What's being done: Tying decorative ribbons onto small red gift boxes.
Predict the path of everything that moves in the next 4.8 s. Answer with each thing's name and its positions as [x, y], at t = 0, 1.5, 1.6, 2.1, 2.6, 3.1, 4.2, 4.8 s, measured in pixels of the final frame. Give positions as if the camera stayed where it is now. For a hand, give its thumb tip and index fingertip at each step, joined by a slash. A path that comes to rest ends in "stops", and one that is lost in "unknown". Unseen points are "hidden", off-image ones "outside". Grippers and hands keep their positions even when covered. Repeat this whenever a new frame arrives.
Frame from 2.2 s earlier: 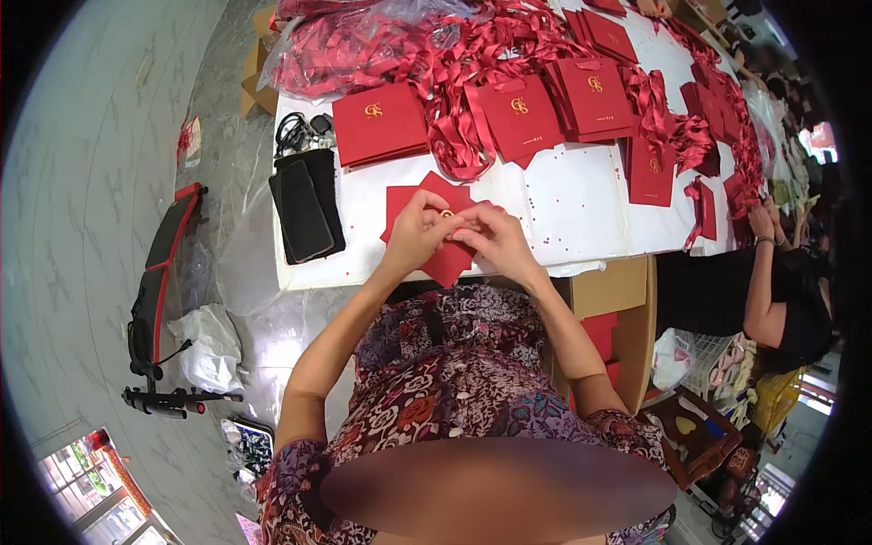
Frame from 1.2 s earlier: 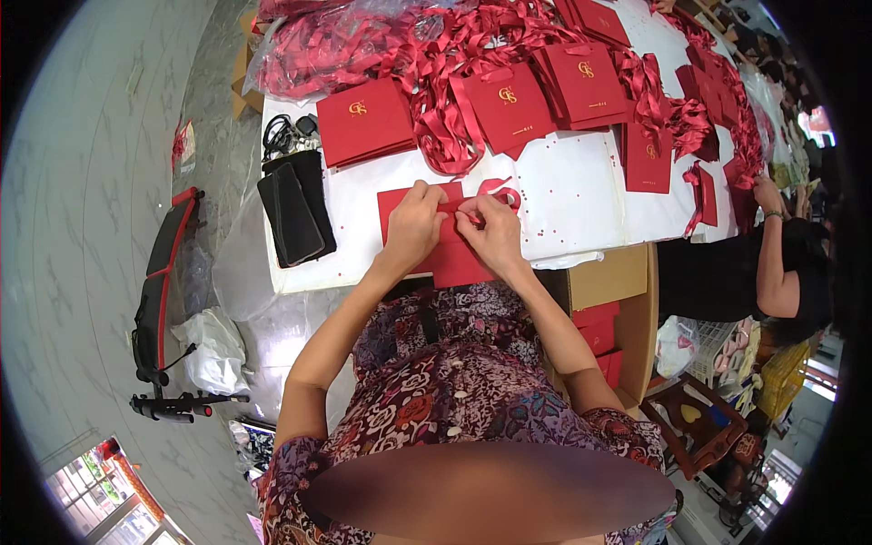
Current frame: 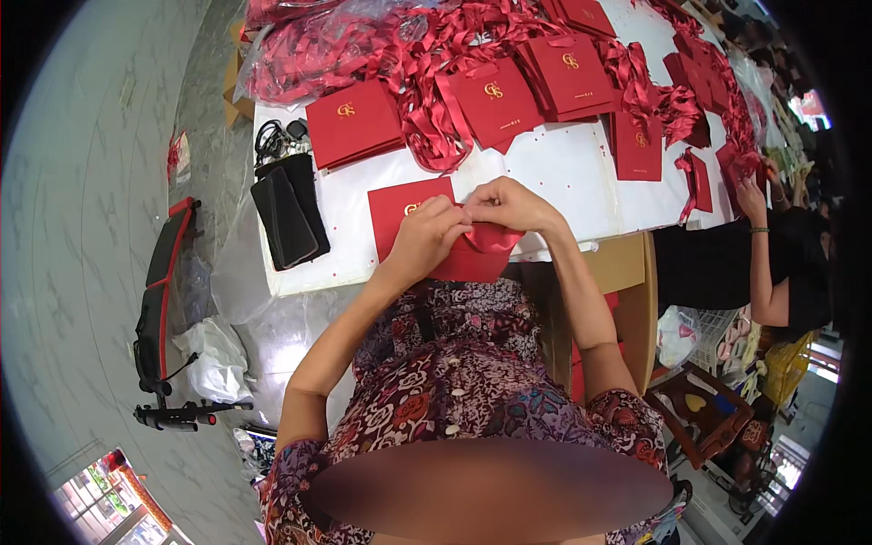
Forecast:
red paper gift bag with gold logo: [473, 248] [454, 251] [453, 250] [462, 251] [458, 251] [456, 216] [498, 102] [498, 102]
red paper gift bag with gold logo: [392, 211] [392, 211] [392, 211] [392, 211] [392, 211] [392, 211] [425, 229] [431, 238]
red satin ribbon: [490, 243] [468, 208] [469, 212] [457, 238] [464, 249] [501, 203] [484, 72] [484, 72]
red satin ribbon: hidden hidden hidden hidden hidden hidden [506, 165] [479, 270]
left hand: [467, 227]/[463, 222] [444, 192]/[437, 186] [443, 193]/[437, 187] [450, 189]/[457, 196] [458, 201]/[458, 197] [444, 238]/[440, 199] [425, 224]/[415, 187] [433, 212]/[428, 191]
right hand: [468, 214]/[466, 218] [475, 184]/[482, 187] [465, 189]/[477, 190] [462, 201]/[462, 193] [460, 194]/[458, 187] [524, 165]/[511, 167] [521, 176]/[523, 174] [449, 212]/[456, 209]

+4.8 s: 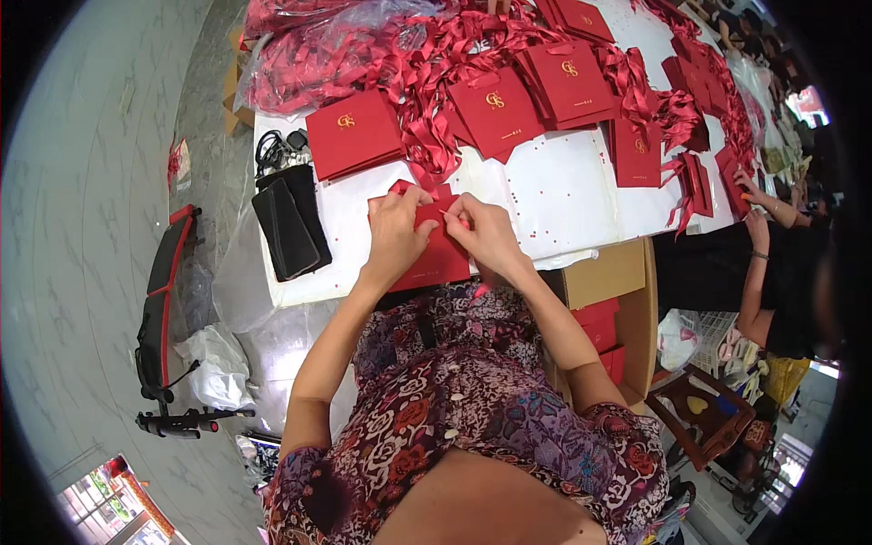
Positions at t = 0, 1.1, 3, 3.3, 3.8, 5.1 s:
red paper gift bag with gold logo: [432, 248] [439, 250] [436, 226] [431, 235] [428, 235] [448, 253]
red satin ribbon: [480, 279] [448, 242] [464, 218] [479, 185] [486, 187] [476, 255]
left hand: [433, 222]/[428, 201] [436, 228]/[434, 221] [426, 231]/[427, 229] [429, 214]/[438, 219] [419, 210]/[413, 179] [435, 224]/[434, 219]
right hand: [449, 222]/[456, 218] [447, 220]/[447, 216] [482, 205]/[493, 202] [436, 223]/[435, 208] [441, 209]/[446, 203] [439, 209]/[438, 214]

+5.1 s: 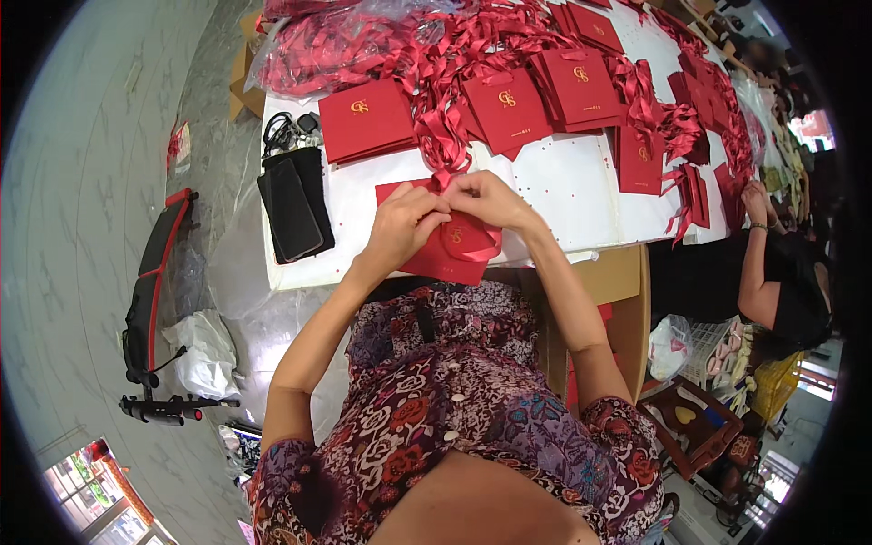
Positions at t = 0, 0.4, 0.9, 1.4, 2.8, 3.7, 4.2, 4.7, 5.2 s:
red paper gift bag with gold logo: [452, 245] [443, 244] [440, 249] [445, 251] [470, 161] [499, 113] stops
red paper gift bag with gold logo: [387, 195] [387, 195] [387, 195] [387, 195] [387, 195] [387, 195] [387, 195] [387, 195] [435, 233]
red satin ribbon: [480, 249] [476, 210] [463, 213] [470, 228] [466, 121] [495, 82] stops
red satin ribbon: hidden hidden hidden hidden hidden [446, 163] [436, 227] [459, 241] [454, 254]
left hand: [441, 216]/[440, 210] [428, 211]/[421, 204] [431, 194]/[416, 187] [440, 195]/[433, 191] [439, 190]/[432, 175] [423, 223]/[416, 194] [441, 194]/[450, 196] [402, 194]/[409, 194] [434, 213]/[419, 186]
right hand: [445, 202]/[443, 206] [467, 149]/[466, 155] [463, 176]/[477, 178] [442, 186]/[444, 182] [511, 168]/[526, 140] [449, 182]/[454, 177] [445, 257]/[453, 252] [486, 215]/[491, 205] [471, 205]/[474, 203]

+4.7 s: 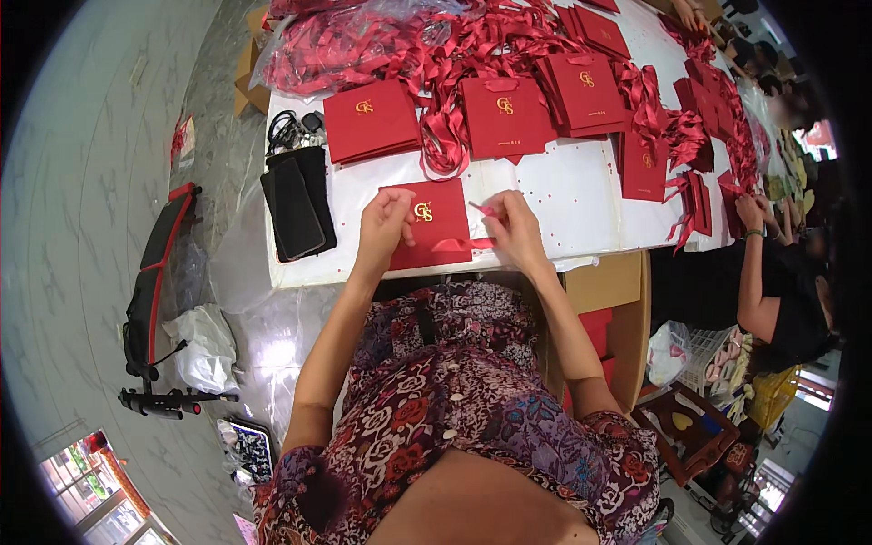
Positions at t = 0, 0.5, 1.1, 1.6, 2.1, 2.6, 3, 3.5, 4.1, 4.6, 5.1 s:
red paper gift bag with gold logo: [429, 225] [434, 234] [441, 242] [444, 251] [456, 252] [427, 240] [427, 235] [429, 233] [442, 240] [446, 246] [464, 248]
red satin ribbon: [461, 244] [455, 256] [461, 261] [479, 242] [478, 198] [447, 255] [448, 224] [475, 177] [475, 180] [478, 184] [485, 220]
left hand: [405, 195]/[412, 195] [437, 215]/[423, 187] [447, 217]/[453, 200] [446, 218]/[453, 208] [465, 223]/[466, 214] [434, 181]/[434, 175] [452, 228]/[451, 215] [433, 223]/[432, 221] [435, 217]/[427, 193] [437, 216]/[435, 209] [440, 224]/[444, 218]
right hand: [488, 218]/[494, 208] [473, 208]/[477, 206] [462, 212]/[468, 213] [471, 206]/[471, 203] [479, 179]/[478, 181] [446, 243]/[443, 232] [457, 203]/[458, 203] [447, 218]/[450, 204] [450, 215]/[454, 210] [451, 220]/[460, 218] [446, 230]/[454, 226]

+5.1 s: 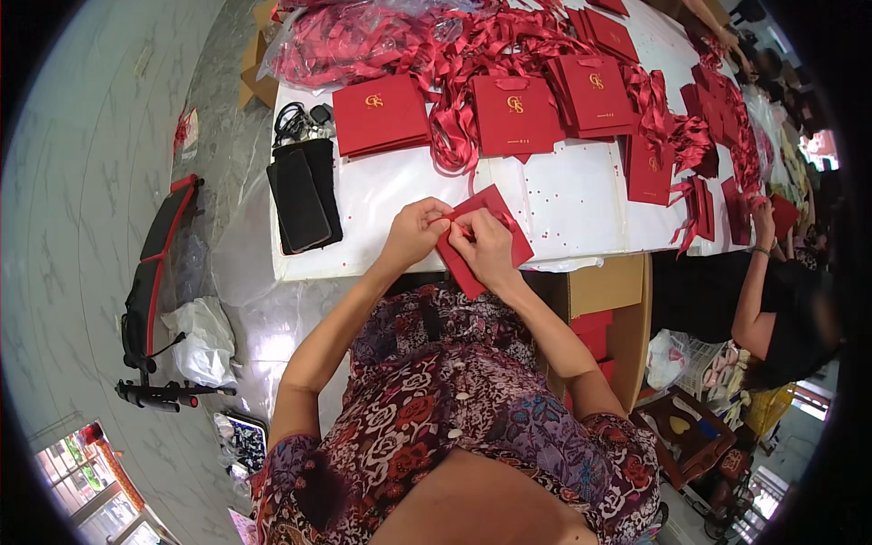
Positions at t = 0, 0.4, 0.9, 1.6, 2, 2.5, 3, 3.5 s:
red paper gift bag with gold logo: [481, 241] [466, 251] [464, 256] [453, 260] [455, 256] [456, 216] [455, 256] [433, 268]
red satin ribbon: [493, 218] [469, 254] [474, 262] [467, 240] [470, 242] [483, 202] [482, 195] [443, 202]
left hand: [447, 220]/[452, 214] [451, 222]/[447, 212] [461, 234]/[460, 230] [457, 201]/[446, 189] [459, 192]/[456, 191] [433, 223]/[430, 197] [439, 280]/[450, 247] [421, 292]/[441, 260]
right hand: [454, 227]/[462, 223] [474, 207]/[477, 199] [460, 215]/[460, 218] [467, 190]/[479, 192] [469, 189]/[470, 193] [516, 169]/[505, 172] [510, 156]/[503, 161] [472, 174]/[469, 168]

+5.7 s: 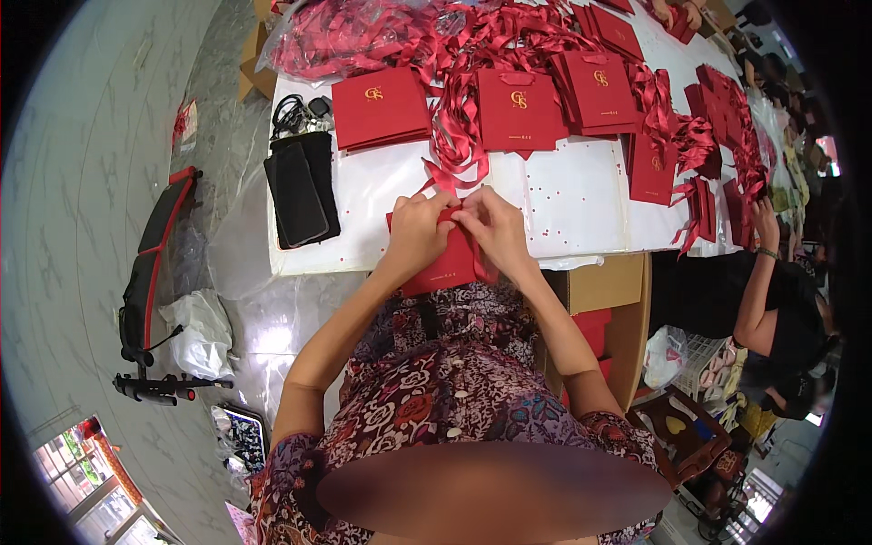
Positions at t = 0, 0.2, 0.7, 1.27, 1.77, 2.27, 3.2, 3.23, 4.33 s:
red paper gift bag with gold logo: [439, 251] [437, 249] [438, 249] [428, 249] [424, 249] [422, 247] [432, 256] [432, 256] [456, 258]
red satin ribbon: [440, 177] [444, 184] [451, 184] [445, 184] [437, 183] [436, 182] [446, 187] [446, 186] [472, 189]
red satin ribbon: [482, 266] [487, 260] [487, 250] [466, 222] [455, 221] [424, 210] [420, 223] [420, 223] [463, 265]
left hand: [450, 225]/[453, 206] [447, 227]/[453, 211] [462, 227]/[459, 218] [444, 209]/[435, 199] [446, 212]/[445, 216] [402, 229]/[393, 201] [410, 221]/[410, 216] [410, 222]/[411, 217] [448, 233]/[446, 224]
right hand: [458, 215]/[467, 210] [462, 214]/[472, 210] [460, 193]/[464, 201] [482, 202]/[493, 201] [460, 214]/[458, 202] [428, 212]/[427, 206] [423, 229]/[432, 227] [423, 229]/[433, 227] [460, 220]/[460, 221]

